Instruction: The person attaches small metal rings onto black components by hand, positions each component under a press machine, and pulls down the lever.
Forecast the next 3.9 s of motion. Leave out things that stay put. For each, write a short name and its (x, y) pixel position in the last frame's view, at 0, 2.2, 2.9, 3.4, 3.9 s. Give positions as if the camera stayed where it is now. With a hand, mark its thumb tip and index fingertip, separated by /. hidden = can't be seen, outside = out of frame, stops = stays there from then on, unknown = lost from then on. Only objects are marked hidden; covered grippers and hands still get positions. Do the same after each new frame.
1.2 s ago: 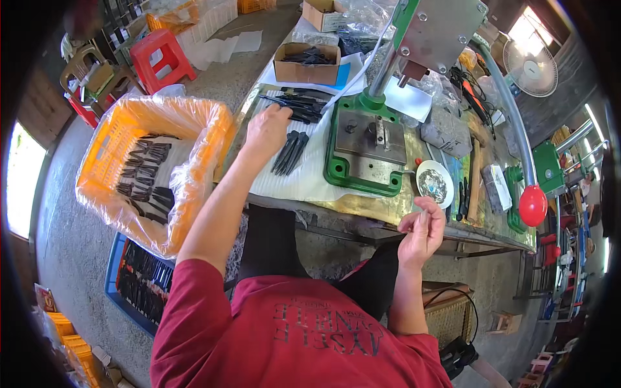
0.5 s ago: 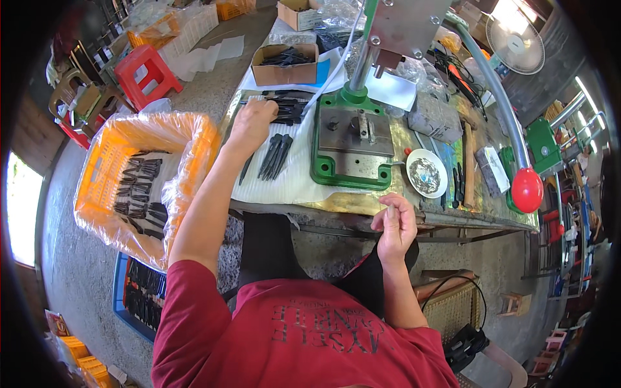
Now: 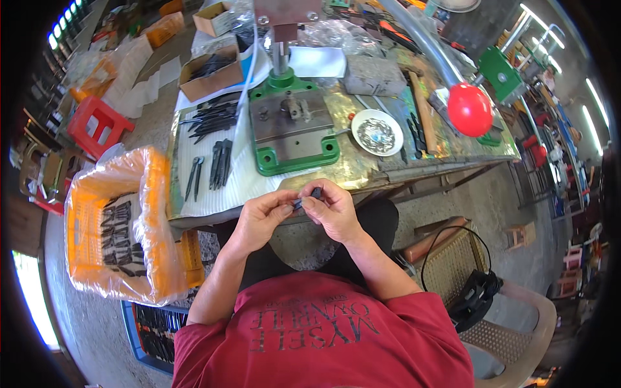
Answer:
black plastic stick component: (307, 199) (293, 208) (301, 204) (307, 200) (353, 145)
small metal ring: hidden (384, 129) (389, 127) (388, 128) (361, 143)
left hand: (295, 212)/(299, 196) (299, 217)/(301, 214) unknown
right hand: (306, 201)/(304, 191) (391, 124)/(388, 121) (397, 123)/(395, 120) (396, 124)/(398, 116) (368, 143)/(374, 132)

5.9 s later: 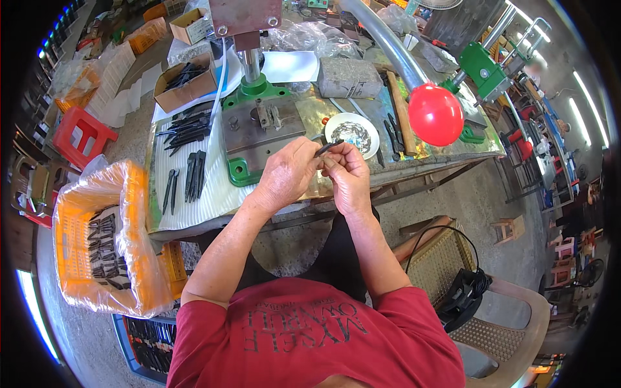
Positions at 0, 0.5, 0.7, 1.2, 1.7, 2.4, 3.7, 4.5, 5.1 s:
black plastic stick component: (323, 149) (320, 150) (319, 151) (313, 150) (278, 148) (271, 158) (262, 161) (232, 100) (245, 96)
left hand: (318, 161)/(315, 152) (314, 161)/(312, 156) (311, 161)/(309, 158) (310, 160)/(308, 157) (291, 153)/(296, 147) (277, 159)/(285, 154) (272, 163)/(276, 158) (245, 105)/(247, 102) (254, 99)/(255, 98)
right hand: (329, 158)/(332, 147) (326, 161)/(331, 148) (327, 160)/(329, 151) (322, 159)/(316, 166) (323, 164)/(318, 170) (311, 173)/(307, 180) (302, 171)/(302, 175) (310, 178)/(305, 185) (313, 179)/(306, 184)

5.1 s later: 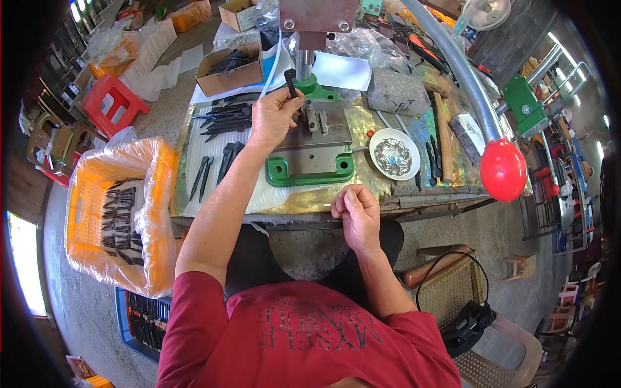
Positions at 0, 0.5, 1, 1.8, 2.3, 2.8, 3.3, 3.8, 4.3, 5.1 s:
black plastic stick component: (294, 94) (293, 93) (293, 92) (308, 94) stops
press lever with red ball knob: (504, 171) (504, 171) (504, 171) (504, 171) (504, 171) (504, 171) (497, 168) (498, 169) (501, 168) (406, 169)
right hand: (352, 191)/(344, 195) (352, 192)/(345, 196) (352, 192)/(345, 198) (347, 191)/(341, 197) (361, 188)/(355, 192) (487, 180)/(486, 157) (526, 199)/(523, 136) (521, 172)/(515, 126) (515, 147)/(504, 134) (384, 154)/(392, 161)

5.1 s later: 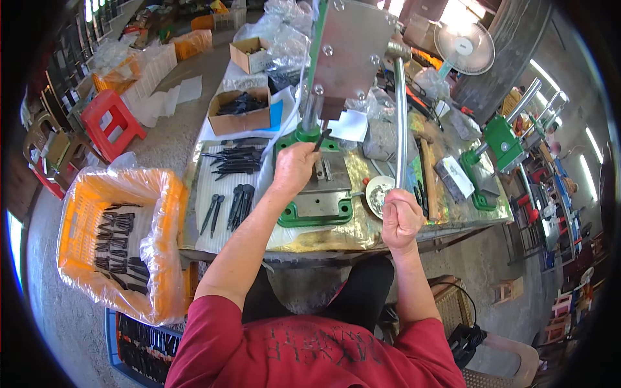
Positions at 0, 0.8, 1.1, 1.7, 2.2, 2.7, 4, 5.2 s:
black plastic stick component: (318, 145) (318, 141) (317, 143) (317, 144) (315, 138) (281, 145) (234, 208) hidden
press lever with red ball knob: (401, 211) (473, 204) (474, 209) (401, 210) (465, 202) (476, 196) stops
left hand: (317, 154)/(315, 149) (317, 151)/(315, 147) (316, 153)/(315, 148) (316, 152)/(314, 148) (317, 150)/(313, 148) (291, 147)/(296, 147) (231, 197)/(227, 196) (225, 170)/(228, 165)
right hand: (384, 200)/(390, 205) (479, 176)/(462, 185) (483, 184)/(465, 192) (383, 204)/(389, 206) (468, 193)/(458, 191) (495, 224)/(503, 188) (351, 232)/(341, 232) (350, 234)/(340, 235)

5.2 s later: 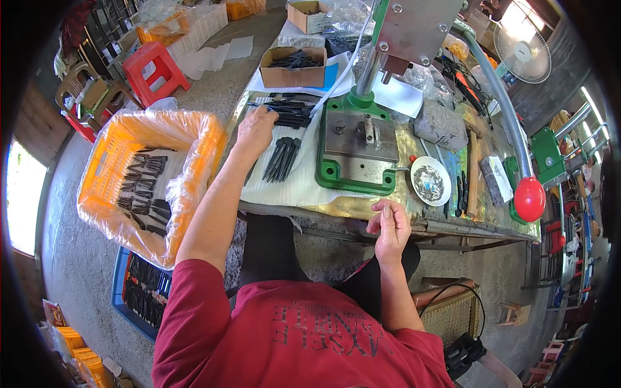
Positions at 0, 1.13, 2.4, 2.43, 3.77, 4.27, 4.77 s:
black plastic stick component: hidden (329, 183) (335, 196) (335, 196) (337, 202) stops
left hand: (270, 122)/(274, 119) (334, 187)/(337, 183) (343, 204)/(345, 205) (344, 204)/(345, 206) (344, 209)/(346, 211) unknown
right hand: (389, 207)/(379, 206) (346, 212)/(342, 214) (436, 179)/(437, 179) (436, 179)/(437, 178) (433, 178)/(432, 176) (442, 180)/(442, 179) (435, 186)/(434, 185)

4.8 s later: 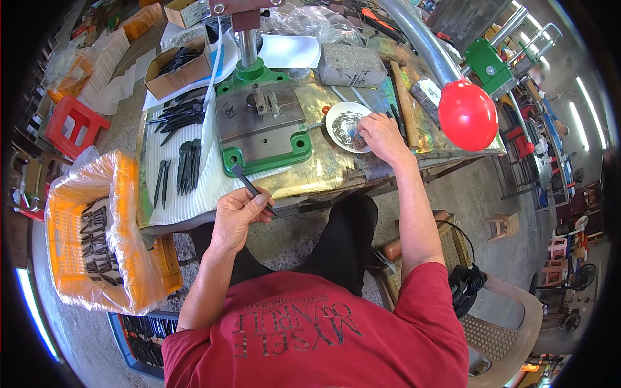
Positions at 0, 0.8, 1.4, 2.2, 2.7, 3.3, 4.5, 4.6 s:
black plastic stick component: (253, 190) (256, 188) (259, 169) (250, 171) (252, 172) (258, 164) (326, 84) (319, 86)
small metal ring: hidden (365, 130) (328, 137) (303, 168) (286, 190) (291, 177) hidden hidden
left hand: (263, 195)/(267, 196) (265, 193)/(270, 193) (270, 174)/(277, 172) (254, 171)/(262, 166) (258, 173)/(266, 169) (269, 166)/(274, 162) (343, 88)/(339, 88) (335, 92)/(336, 91)
right hand: (364, 131)/(363, 130) (370, 123)/(369, 121) (334, 136)/(337, 127) unknown

